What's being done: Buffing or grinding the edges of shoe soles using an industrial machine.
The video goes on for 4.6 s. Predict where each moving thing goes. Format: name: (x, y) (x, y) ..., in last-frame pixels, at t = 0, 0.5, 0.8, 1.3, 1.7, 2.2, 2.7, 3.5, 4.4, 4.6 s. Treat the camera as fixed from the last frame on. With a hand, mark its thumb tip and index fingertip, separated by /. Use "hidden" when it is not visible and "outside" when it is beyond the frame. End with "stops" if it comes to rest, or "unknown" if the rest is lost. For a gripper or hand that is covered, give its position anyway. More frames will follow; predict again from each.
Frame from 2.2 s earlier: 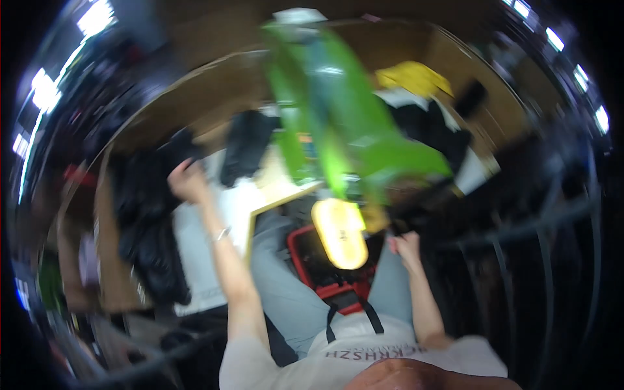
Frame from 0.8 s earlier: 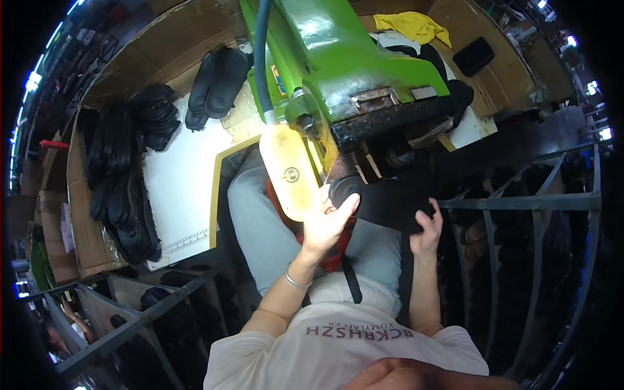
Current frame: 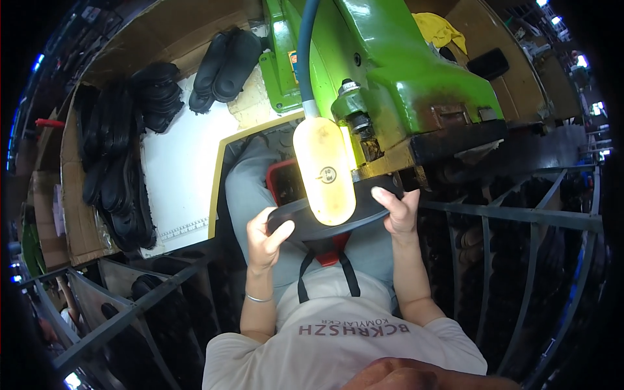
black shoe sole: (333, 212) (373, 194) (362, 200) (341, 218) (359, 219) (387, 209) (400, 194) (346, 202) (355, 202) (337, 204)
left hand: (292, 224)/(288, 213) (340, 209)/(334, 190) (329, 204)/(318, 185) (338, 206)/(329, 197) (352, 193)/(346, 187) (350, 198)/(348, 189) (360, 190)/(357, 184) (306, 201)/(290, 196) (317, 197)/(310, 185) (307, 200)/(297, 188)
right hand: (377, 189)/(381, 170) (411, 178)/(418, 165) (404, 179)/(413, 165) (351, 184)/(361, 157) (344, 258)/(344, 242) (430, 215)/(430, 208) (451, 172)/(450, 165) (403, 185)/(407, 168) (403, 167)/(401, 150) (390, 179)/(394, 156)

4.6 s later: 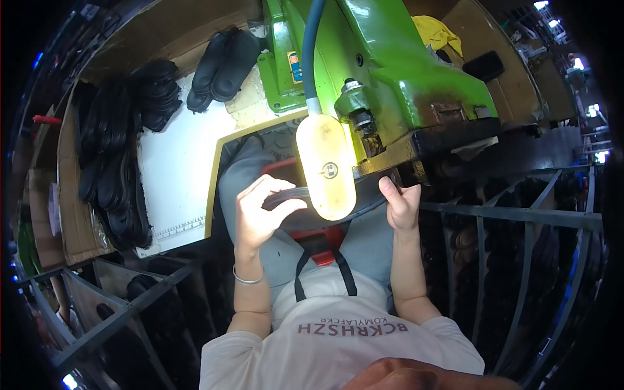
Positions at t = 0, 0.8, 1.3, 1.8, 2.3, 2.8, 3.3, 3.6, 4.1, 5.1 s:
black shoe sole: (333, 203) (336, 218) (358, 216) (379, 200) (345, 203) (463, 161) (464, 107) (481, 109) stops
black shoe sole: (206, 68) (206, 68) (206, 68) (206, 68) (206, 68) (206, 68) (206, 68) (206, 68) (199, 69) (190, 117)
left hand: (304, 199)/(294, 187) (319, 228)/(298, 223) (349, 195)/(344, 186) (326, 200)/(317, 180) (290, 222)/(276, 213) (374, 211)/(373, 196) (360, 198)/(360, 196) (300, 160)/(297, 161) (207, 83)/(192, 84) (213, 134)/(188, 132)
right hand: (385, 178)/(389, 155) (347, 190)/(353, 165) (349, 236)/(350, 220) (412, 176)/(417, 167) (372, 190)/(385, 177) (445, 165)/(450, 155) (459, 103)/(470, 112) (471, 108)/(486, 110) (441, 137)/(457, 126) (400, 172)/(404, 165)

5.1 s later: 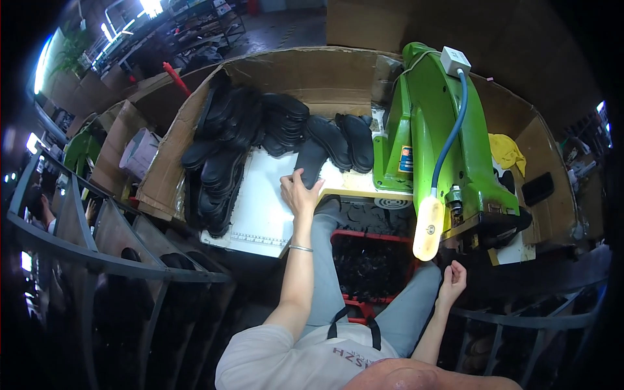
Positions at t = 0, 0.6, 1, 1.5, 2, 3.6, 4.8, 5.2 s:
black shoe sole: (311, 161) (356, 242) (406, 293) (418, 288) (438, 274) (413, 280) (406, 264) (397, 279)
left hand: (318, 183)/(299, 171) (338, 253)/(313, 206) (411, 282)/(412, 280) (406, 269)/(406, 266) (405, 270)/(405, 265) (406, 267)/(407, 258) (370, 257)/(370, 244) (363, 296)/(360, 291)
right hand: (449, 268)/(453, 263) (417, 279)/(412, 266) (382, 315)/(384, 303) (405, 323)/(413, 304) (466, 276)/(475, 264) (418, 273)/(427, 262) (444, 262)/(450, 246) (412, 264)/(424, 248)

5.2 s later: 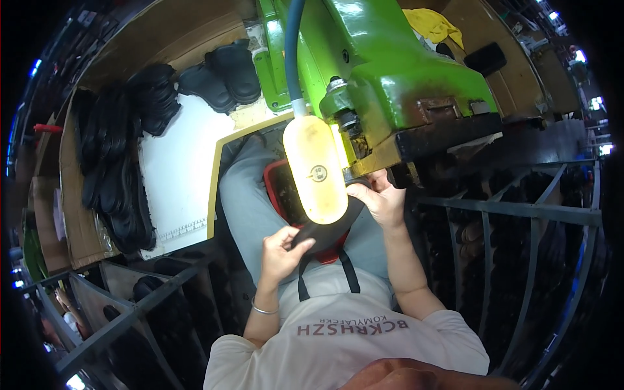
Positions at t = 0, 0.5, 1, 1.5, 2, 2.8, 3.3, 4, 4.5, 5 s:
black shoe sole: (330, 222) (345, 202) (346, 204) (342, 207) (343, 217) (438, 56) (429, 61) (424, 60) stops
black shoe sole: (205, 88) (205, 88) (205, 88) (205, 88) (205, 88) hidden hidden (189, 95) (198, 173) (353, 224)
left hand: (310, 241)/(304, 237) (306, 191)/(305, 179) (313, 193)/(308, 176) (325, 209)/(315, 189) (335, 213)/(319, 201) (331, 195)/(330, 189) (301, 194)/(300, 192) (221, 106)/(203, 105) (174, 173)/(144, 180) (337, 210)/(328, 191)
right hand: (349, 189)/(356, 163) (392, 171)/(395, 164) (401, 169)/(403, 165) (372, 185)/(379, 172) (340, 192)/(362, 174) (421, 75)/(444, 69) (400, 80)/(416, 73) (346, 212)/(348, 204) (335, 217)/(335, 205) (349, 248)/(346, 233)

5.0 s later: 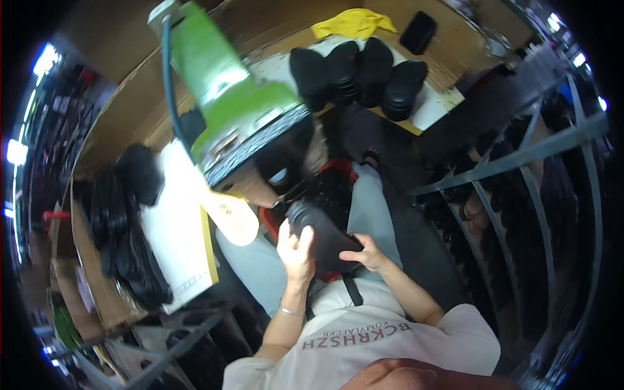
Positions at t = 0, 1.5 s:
black shoe sole: (323, 237) (267, 232)
left hand: (311, 229)/(301, 214) (264, 250)/(259, 240)
right hand: (340, 260)/(336, 247) (329, 195)/(328, 168)

